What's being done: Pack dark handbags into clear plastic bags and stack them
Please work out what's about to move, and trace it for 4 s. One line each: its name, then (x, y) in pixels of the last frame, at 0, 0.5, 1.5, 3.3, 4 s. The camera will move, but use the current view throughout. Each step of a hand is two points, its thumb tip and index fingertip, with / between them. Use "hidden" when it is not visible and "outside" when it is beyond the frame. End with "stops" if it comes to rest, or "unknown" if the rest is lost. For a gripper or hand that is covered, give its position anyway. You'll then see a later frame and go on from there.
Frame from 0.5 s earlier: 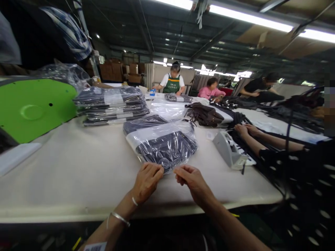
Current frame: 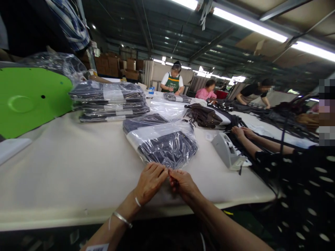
left hand: (167, 173)/(168, 172) (160, 170)/(167, 165) (161, 162)/(168, 159) (160, 181)/(163, 175) (155, 165)/(154, 152)
right hand: (169, 168)/(172, 176) (168, 173)/(169, 176) (167, 171)/(166, 164) (173, 178)/(170, 173) (161, 195)/(159, 168)

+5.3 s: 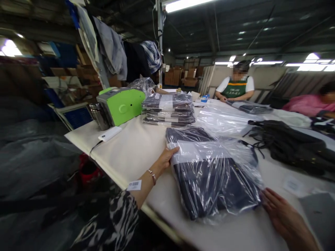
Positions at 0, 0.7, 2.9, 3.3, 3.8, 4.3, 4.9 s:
dark handbag in clear plastic bag: (212, 171) (203, 179) hidden (174, 73) (162, 98) (170, 99) (170, 99)
left hand: (180, 148)/(178, 146) (170, 164)/(170, 162) unknown

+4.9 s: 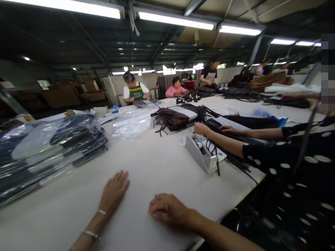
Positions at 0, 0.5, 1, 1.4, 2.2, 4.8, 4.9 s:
dark brown handbag with white paper band: (181, 114) (181, 114) (181, 114) (184, 114) (179, 105) (107, 220) (108, 218)
left hand: (128, 180)/(129, 172) (130, 181)/(130, 172) (128, 182)/(129, 172) (127, 185)/(129, 174) (128, 185)/(130, 174) (159, 228)/(163, 211) (154, 233)/(158, 216)
right hand: (154, 216)/(151, 218) (157, 218)/(151, 221) (175, 134)/(173, 123) (179, 124)/(180, 111) (175, 99)/(178, 99) unknown

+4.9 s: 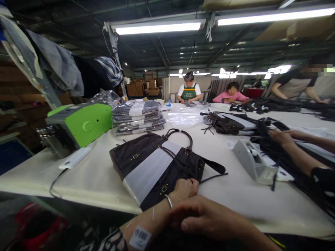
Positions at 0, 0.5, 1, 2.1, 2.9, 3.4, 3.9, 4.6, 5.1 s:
dark brown handbag with white paper band: (156, 168) (149, 177) (138, 166) (162, 153) (163, 155) (162, 156) (158, 156) (151, 149) (150, 142)
white hang tags: hidden hidden hidden hidden hidden hidden hidden (144, 167) (152, 160)
left hand: (191, 185)/(194, 181) (182, 217)/(190, 208) (98, 185)/(109, 184) (138, 148)/(141, 149) (140, 166)/(138, 154) (126, 162)/(128, 152) (137, 196)/(148, 177) (142, 156)/(140, 155) (143, 146)/(141, 146)
right hand: (183, 232)/(167, 220) (182, 189)/(174, 185) (180, 162)/(175, 160) (203, 184)/(207, 187) (206, 243)/(207, 240) outside (191, 158)/(193, 165) (168, 110)/(169, 111) (148, 163)/(148, 149)

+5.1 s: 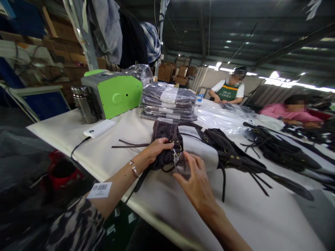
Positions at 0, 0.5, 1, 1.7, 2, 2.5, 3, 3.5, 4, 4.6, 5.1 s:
dark brown handbag with white paper band: (195, 148) (197, 153) (198, 154) (197, 158) (201, 159) (200, 158) (199, 159) stops
white hang tags: (181, 165) (185, 186) (187, 149) (204, 173) (200, 207) (187, 215) (188, 220) (188, 224) (186, 226) (186, 229) (188, 226)
left hand: (177, 145)/(172, 144) (187, 157)/(182, 152) (181, 160)/(180, 156) (181, 168)/(181, 170) (174, 164)/(173, 167) (178, 172)/(174, 169) (179, 183)/(187, 180) (180, 181)/(188, 181) (185, 182)/(190, 170) (182, 185)/(179, 195) (193, 192)/(184, 207)
right hand: (178, 171)/(183, 153) (185, 181)/(192, 188) (185, 145)/(185, 141) (200, 160)/(196, 162) (197, 188)/(191, 189) (178, 182)/(179, 180) (203, 187)/(198, 193) (208, 187)/(200, 186) (183, 190)/(178, 188) (188, 204)/(185, 200) (189, 208)/(188, 211)

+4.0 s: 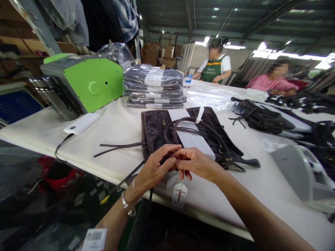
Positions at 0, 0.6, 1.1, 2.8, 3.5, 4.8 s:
white hang tags: (179, 195) (179, 197) (181, 194) (181, 173) (177, 197) (199, 186)
left hand: (174, 158)/(178, 147) (171, 161)/(170, 171) (182, 166)/(175, 180) (168, 164)/(168, 176) (171, 152)/(175, 156) (175, 173)/(180, 165)
right hand: (173, 165)/(169, 165) (179, 177)/(176, 174) (179, 179)/(180, 182) (188, 168)/(187, 178) (176, 181)/(181, 188) (269, 168)/(271, 160)

